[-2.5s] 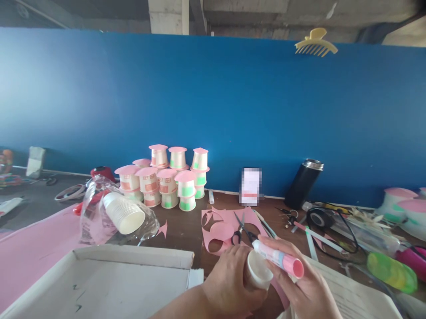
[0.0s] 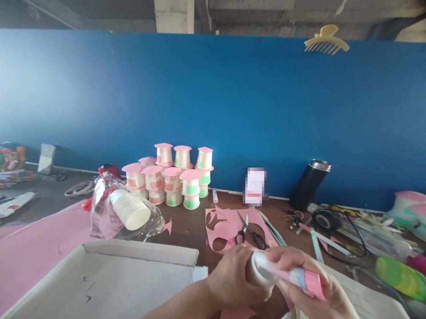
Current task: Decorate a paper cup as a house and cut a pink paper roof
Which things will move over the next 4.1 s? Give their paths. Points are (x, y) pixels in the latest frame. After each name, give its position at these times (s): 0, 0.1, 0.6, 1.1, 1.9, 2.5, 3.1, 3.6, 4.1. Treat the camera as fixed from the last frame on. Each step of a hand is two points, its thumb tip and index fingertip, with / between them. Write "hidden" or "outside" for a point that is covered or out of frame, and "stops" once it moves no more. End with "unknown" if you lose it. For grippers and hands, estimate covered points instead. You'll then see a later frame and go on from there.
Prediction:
pink glue stick: (293, 275) (295, 270) (285, 266) (282, 264) (277, 264) (278, 266) (285, 276) (279, 274) (303, 271)
left hand: (267, 291)/(265, 262) (267, 292)/(264, 264) (268, 293)/(265, 262) (270, 297)/(264, 260) (267, 294)/(263, 268) (269, 294)/(265, 265) (268, 289)/(258, 261) (265, 292)/(253, 259) (286, 317)/(257, 254)
right hand: (294, 271)/(284, 273) (279, 268)/(283, 263) (278, 272)/(272, 257) (276, 270)/(273, 252) (268, 270)/(268, 255) (269, 271)/(269, 255) (274, 277)/(270, 260) (266, 275)/(267, 258) (297, 267)/(290, 260)

